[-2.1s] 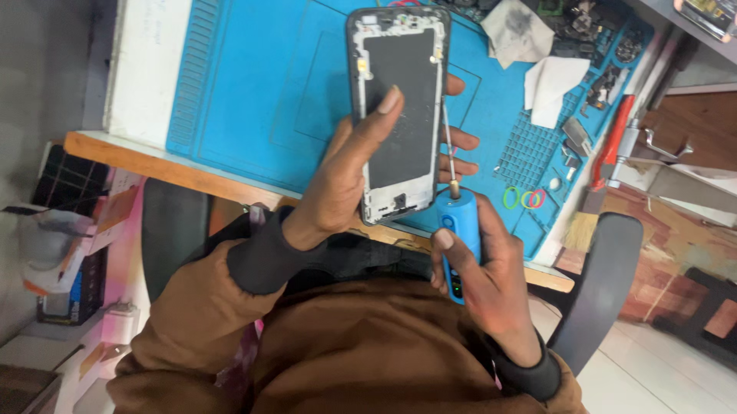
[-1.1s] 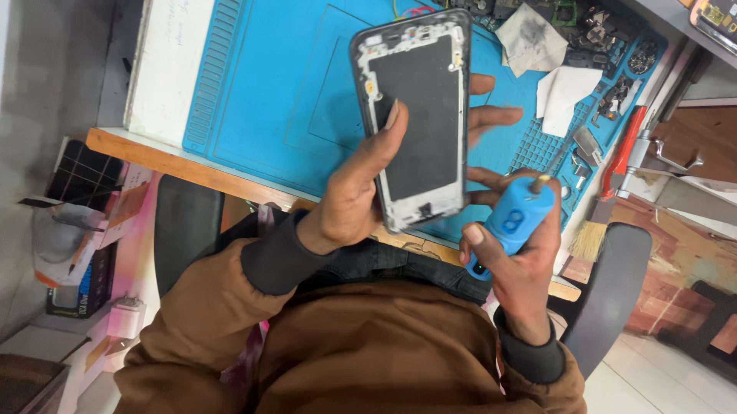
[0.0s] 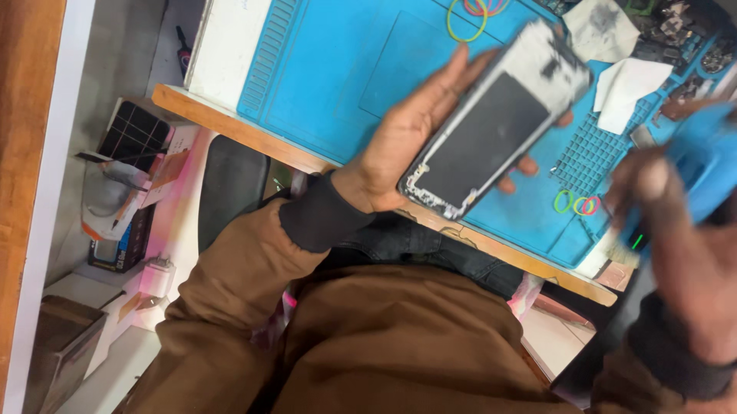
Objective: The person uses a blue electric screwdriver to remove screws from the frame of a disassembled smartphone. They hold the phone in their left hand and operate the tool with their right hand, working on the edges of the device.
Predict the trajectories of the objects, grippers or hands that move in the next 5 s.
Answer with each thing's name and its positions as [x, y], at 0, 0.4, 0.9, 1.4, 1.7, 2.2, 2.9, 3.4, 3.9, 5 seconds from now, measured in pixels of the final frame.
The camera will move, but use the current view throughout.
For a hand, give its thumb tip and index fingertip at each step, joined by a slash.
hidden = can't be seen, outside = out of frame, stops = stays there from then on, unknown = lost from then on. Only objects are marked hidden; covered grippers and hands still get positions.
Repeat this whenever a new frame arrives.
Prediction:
disassembled smartphone frame: [495, 120] [473, 85] [482, 106] [475, 99] [467, 88] [462, 81] [470, 77] [479, 90] [474, 85] [490, 94]
blue electric screwdriver: [697, 167] [488, 275] [484, 264] [469, 274] [449, 281] [442, 278] [440, 268] [441, 254] [442, 279] [450, 265]
left hand: [451, 59]/[529, 69] [427, 32]/[504, 23] [445, 51]/[501, 16] [431, 44]/[507, 39] [420, 38]/[501, 27] [412, 37]/[485, 11] [418, 24]/outside [430, 27]/outside [427, 19]/outside [442, 42]/outside
right hand: [631, 173]/[628, 163] [470, 288]/[447, 236] [470, 287]/[445, 235] [447, 279]/[429, 239] [428, 282]/[417, 247] [423, 274]/[409, 241] [424, 262]/[407, 227] [427, 246]/[411, 217] [424, 270]/[409, 240] [438, 257]/[417, 228]

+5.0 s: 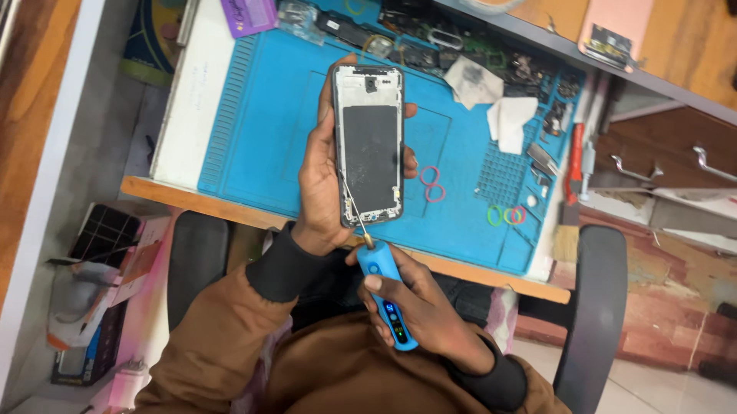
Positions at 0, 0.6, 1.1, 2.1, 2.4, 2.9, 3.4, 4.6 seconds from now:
disassembled smartphone frame: [370, 144] [395, 161] [385, 161] [386, 167] [388, 169] [389, 173] [401, 217] [409, 217]
blue electric screwdriver: [383, 285] [405, 296] [420, 311] [392, 329] [394, 324] [397, 332] [430, 338] [412, 332]
left hand: [324, 115]/[348, 71] [361, 128]/[416, 118] [329, 131]/[405, 109] [335, 134]/[400, 124] [340, 136]/[404, 129] [350, 133]/[419, 136] [398, 168]/[448, 198] [413, 173]/[456, 171]
right hand: [370, 279]/[352, 261] [390, 288]/[370, 260] [413, 300]/[391, 269] [378, 322]/[363, 297] [379, 317]/[364, 293] [381, 329]/[364, 302] [410, 348]/[394, 313] [396, 339]/[379, 313]

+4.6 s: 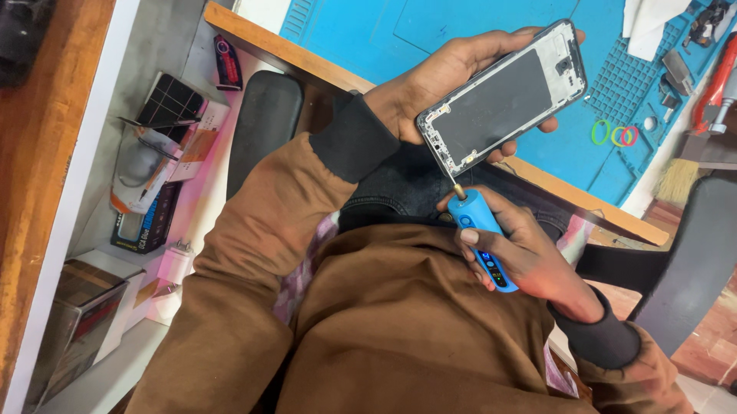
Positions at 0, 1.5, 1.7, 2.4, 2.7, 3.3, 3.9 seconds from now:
disassembled smartphone frame: [502, 98] [499, 94] [502, 90] [508, 27] outside outside outside
blue electric screwdriver: [479, 231] [486, 230] [478, 230] [509, 189] [536, 152] [535, 134] [524, 134]
left hand: [526, 31]/[575, 42] [519, 25]/[575, 39] [522, 19]/[575, 44] outside outside outside outside
right hand: [461, 234]/[443, 210] [467, 233]/[447, 207] [460, 234]/[441, 210] [486, 193]/[461, 165] [511, 152]/[476, 131] [509, 136]/[469, 115] [499, 138]/[464, 121]

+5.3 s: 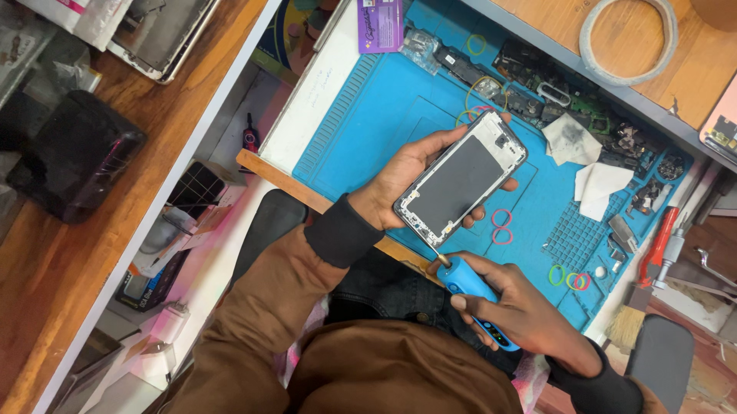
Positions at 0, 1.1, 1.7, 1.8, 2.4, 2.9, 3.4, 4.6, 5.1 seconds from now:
disassembled smartphone frame: [459, 178] [460, 174] [456, 166] [452, 159] [432, 135] [445, 146] [446, 145] [420, 139] [421, 141]
blue electric screwdriver: [472, 294] [468, 291] [466, 292] [463, 292] [460, 301] [463, 297] [463, 296] [448, 302] [446, 296]
left hand: [457, 127]/[509, 138] [451, 125]/[504, 135] [442, 117]/[498, 127] [432, 113]/[490, 118] [394, 94]/[447, 79] [415, 104]/[479, 99] [415, 105]/[470, 93] [376, 109]/[403, 69] [377, 114]/[400, 71]
right hand: [451, 299]/[431, 273] [451, 296]/[430, 270] [447, 295]/[428, 271] [443, 297]/[428, 270] [439, 302]/[424, 277] [444, 300]/[427, 275] [444, 298]/[427, 272] [430, 295]/[418, 272] [428, 293]/[418, 267]

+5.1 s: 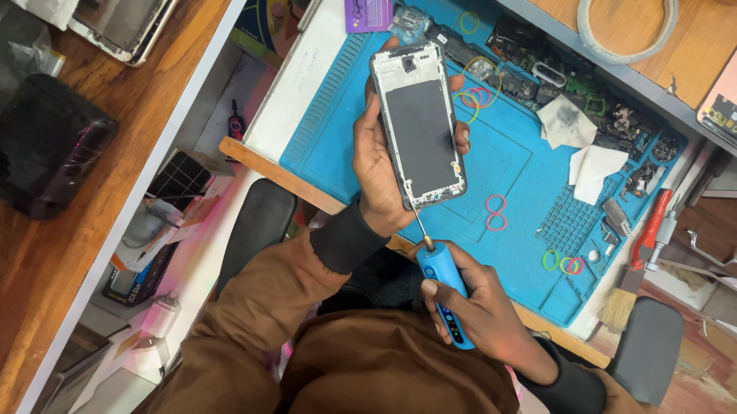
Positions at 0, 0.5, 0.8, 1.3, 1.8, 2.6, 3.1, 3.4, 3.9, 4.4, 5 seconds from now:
disassembled smartphone frame: [418, 124] [400, 104] [428, 115] [445, 155] [448, 160] [451, 168] [452, 170] [455, 173] [458, 176] [458, 177] [429, 120]
blue electric screwdriver: [444, 285] [477, 288] [475, 289] [468, 288] [468, 287] [467, 288] [466, 288] [467, 286] [466, 285] [466, 283] [501, 288]
left hand: [370, 96]/[395, 48] [347, 82]/[404, 47] [387, 73]/[451, 61] [431, 101]/[481, 93] [435, 107]/[489, 116] [447, 117]/[499, 132] [448, 118]/[498, 129] [452, 121]/[500, 145] [454, 124]/[506, 141] [455, 124]/[504, 151] [389, 81]/[454, 78]
right hand: [426, 283]/[415, 256] [456, 298]/[436, 258] [457, 299]/[430, 255] [449, 300]/[427, 261] [449, 301]/[428, 263] [449, 302]/[428, 262] [449, 301]/[427, 264] [450, 299]/[430, 261] [450, 300]/[431, 261] [449, 296]/[431, 260] [482, 308]/[453, 258]

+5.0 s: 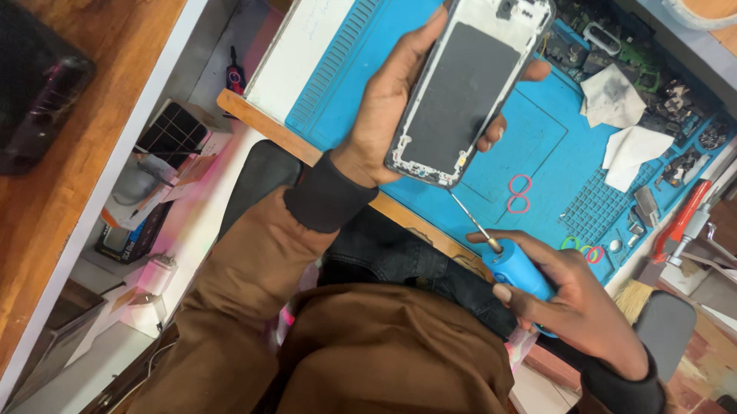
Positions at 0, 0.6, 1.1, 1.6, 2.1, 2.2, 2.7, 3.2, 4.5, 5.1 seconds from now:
disassembled smartphone frame: [470, 80] [476, 113] [476, 116] [472, 110] [449, 83] [442, 77] [440, 77] [443, 76] [415, 94] [409, 96]
blue electric screwdriver: [521, 276] [515, 273] [515, 274] [510, 271] [528, 275] [524, 270] [516, 265] [522, 264] [505, 262] [503, 262]
left hand: [428, 26]/[507, 29] [460, 55]/[519, 74] [459, 58]/[519, 70] [450, 54]/[513, 56] [413, 36]/[488, 51] [405, 32]/[481, 50] [397, 38]/[476, 62] [395, 44]/[476, 57] [349, 73]/[448, 84] [344, 78]/[444, 86]
right hand: [497, 294]/[471, 239] [504, 297]/[474, 237] [502, 297]/[474, 238] [500, 295]/[471, 235] [509, 295]/[486, 244] [509, 291]/[484, 240] [497, 281]/[477, 234] [496, 275]/[483, 228] [480, 259]/[475, 215] [478, 262]/[473, 219]

